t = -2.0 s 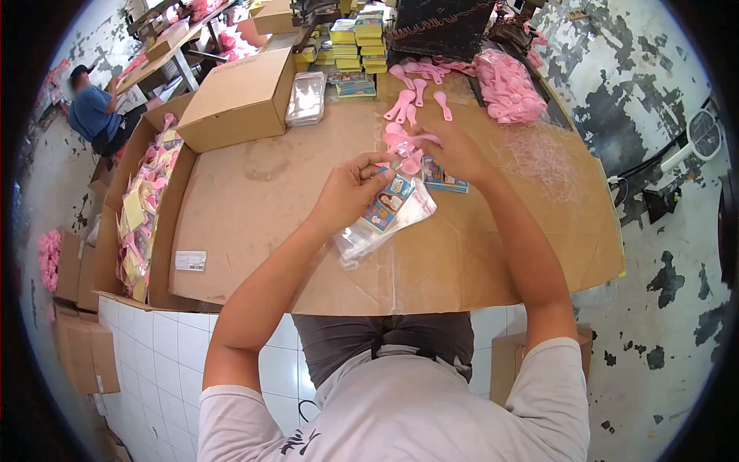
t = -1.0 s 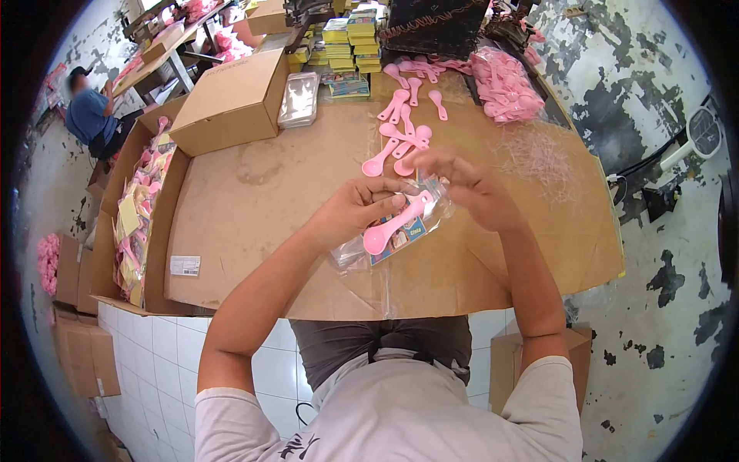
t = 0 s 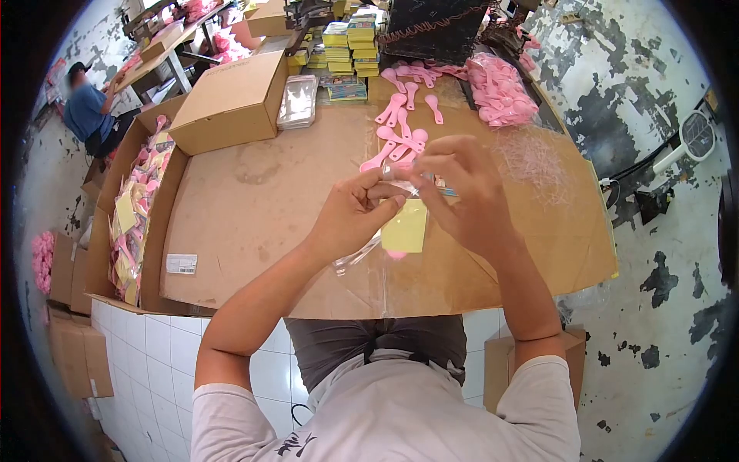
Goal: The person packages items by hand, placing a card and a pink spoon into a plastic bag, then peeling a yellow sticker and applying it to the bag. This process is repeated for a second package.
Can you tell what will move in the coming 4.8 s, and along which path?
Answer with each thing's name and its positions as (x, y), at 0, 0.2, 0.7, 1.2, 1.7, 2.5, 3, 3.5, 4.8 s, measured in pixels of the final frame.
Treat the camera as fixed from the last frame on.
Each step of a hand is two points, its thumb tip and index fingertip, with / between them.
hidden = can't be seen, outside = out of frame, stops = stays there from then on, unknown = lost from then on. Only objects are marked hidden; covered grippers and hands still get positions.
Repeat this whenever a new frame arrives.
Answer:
pink plastic spoon: (397, 252) (397, 253) (381, 261) (402, 251) (397, 245) (409, 242) (409, 243) (378, 250) hidden
blue picture card with yellow back: (404, 226) (405, 229) (399, 239) (405, 223) (403, 217) (414, 213) (414, 212) (379, 210) hidden
clear plastic bag: (404, 222) (405, 225) (400, 233) (405, 219) (403, 214) (414, 215) (413, 215) (379, 215) hidden
blue picture card with yellow back: (439, 172) (439, 172) (439, 172) (439, 172) (439, 172) (439, 172) (439, 172) (439, 172) (416, 213)
left hand: (401, 196)/(409, 173) (405, 200)/(410, 177) (403, 209)/(408, 182) (396, 186)/(403, 170) (393, 179)/(399, 164) (391, 185)/(402, 179) (395, 191)/(405, 181) (364, 209)/(364, 196) (372, 187)/(371, 187)
right hand: (421, 182)/(420, 168) (413, 186)/(413, 175) (426, 165)/(428, 153) (546, 165)/(548, 151) (419, 195)/(410, 180) (438, 187)/(430, 185) (430, 198)/(424, 178) (433, 187)/(428, 171) (420, 208)/(418, 198)

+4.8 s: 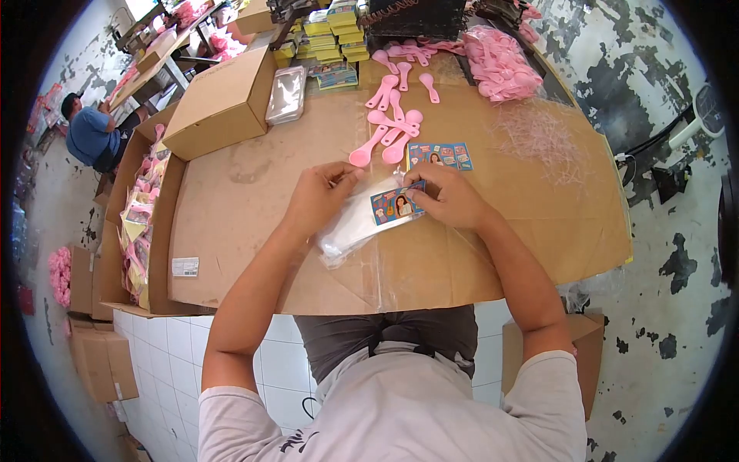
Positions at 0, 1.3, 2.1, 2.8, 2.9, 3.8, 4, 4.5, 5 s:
pink plastic spoon: (430, 88) (430, 88) (428, 91) (411, 177) (406, 178) (373, 223) (374, 218) (391, 201) (356, 275)
blue picture card with yellow back: (397, 204) (395, 195) (346, 216) (357, 224) (363, 223) (355, 248) (331, 247) (351, 249) (320, 264)
clear plastic bag: (364, 219) (373, 222) (372, 207) (377, 213) (380, 213) (384, 224) (378, 214) (395, 212) (374, 235)
left hand: (360, 177)/(361, 176) (383, 201)/(382, 194) (375, 192)/(379, 174) (380, 195)/(387, 184) (382, 197)/(389, 186) (379, 200)/(397, 188) (375, 192)/(391, 170) (389, 206)/(400, 178) (374, 191)/(380, 171)
right hand: (412, 195)/(409, 185) (410, 187)/(406, 161) (436, 97)/(435, 89) (433, 158)/(419, 152) (426, 156)/(409, 141) (406, 190)/(382, 167) (400, 193)/(395, 183) (404, 178)/(397, 165) (383, 181)/(377, 165)

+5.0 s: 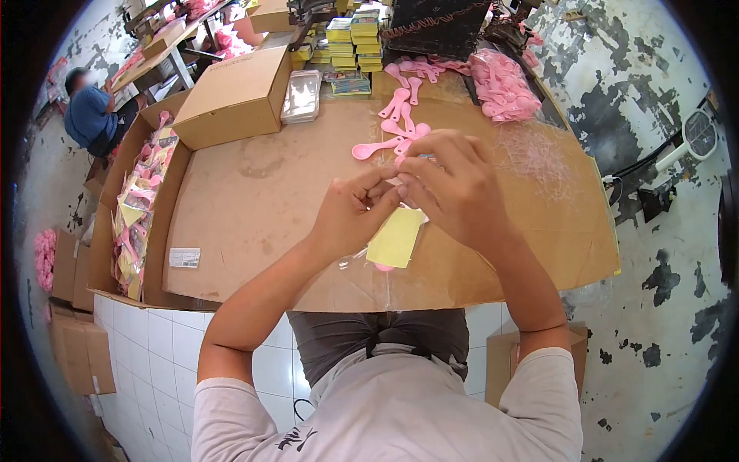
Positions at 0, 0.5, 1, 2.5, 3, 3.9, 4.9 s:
pink plastic spoon: (385, 266) (387, 259) (397, 255) (416, 244) (416, 240) hidden hidden
blue picture card with yellow back: (395, 237) (395, 234) (399, 226) (414, 216) (412, 210) hidden hidden
clear plastic bag: (396, 232) (396, 228) (400, 222) (414, 217) (411, 212) hidden hidden
clear plastic bag: hidden hidden hidden hidden hidden (385, 215) (390, 184)
left hand: (399, 191)/(404, 174) (400, 195)/(407, 176) (399, 184)/(406, 178) (395, 192)/(405, 185) (397, 184)/(402, 175) (367, 188)/(360, 174) (388, 173)/(388, 162)
right hand: (413, 181)/(413, 166) (466, 151)/(467, 152) (547, 163)/(546, 144) (433, 193)/(425, 188) (427, 205)/(416, 178) (458, 169)/(458, 153) (449, 164)/(448, 156)

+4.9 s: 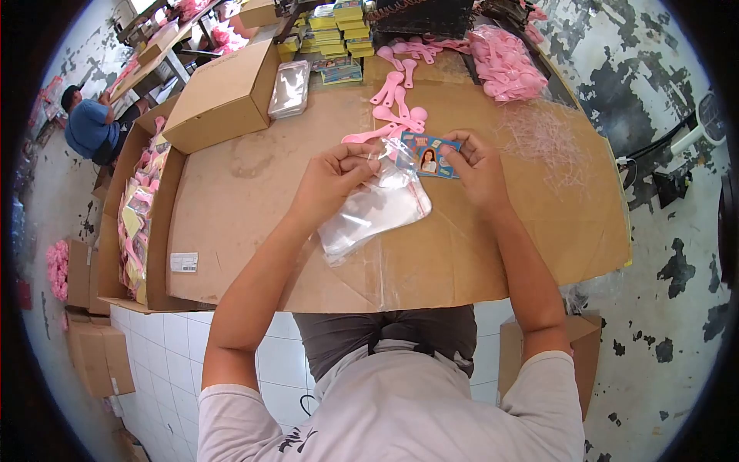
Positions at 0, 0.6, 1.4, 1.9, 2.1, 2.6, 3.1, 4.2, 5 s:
pink plastic spoon: (394, 118) (394, 118) (409, 141) (422, 166) (415, 170) (384, 203) (401, 193) (361, 244) (382, 247)
blue picture card with yellow back: (432, 156) (394, 193) (374, 199) (379, 209) (383, 213) (388, 217) (397, 198) (381, 221) (387, 213)
clear plastic bag: (375, 179) (371, 220) (373, 197) (381, 206) (385, 208) (387, 208) (393, 193) (378, 218) (383, 210)
left hand: (374, 165)/(375, 153) (397, 195)/(401, 166) (384, 171)/(383, 146) (393, 186)/(395, 162) (393, 187)/(396, 165) (393, 185)/(402, 164) (382, 181)/(395, 147) (386, 182)/(391, 151) (377, 165)/(387, 138)
right hand: (444, 151)/(442, 142) (414, 176)/(411, 161) (433, 124)/(428, 116) (446, 138)/(440, 132) (440, 140)/(437, 133) (444, 146)/(421, 145) (419, 176)/(412, 166) (397, 164)/(396, 147) (558, 134)/(553, 115)

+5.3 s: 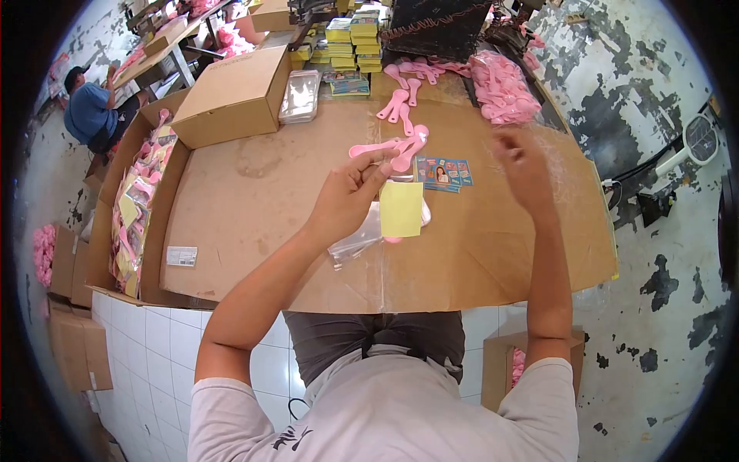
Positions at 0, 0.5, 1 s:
left hand: (392, 167)/(399, 154) (394, 176)/(402, 165) (391, 180)/(401, 178)
right hand: (498, 151)/(497, 134) (424, 183)/(415, 170) (436, 181)/(425, 177)

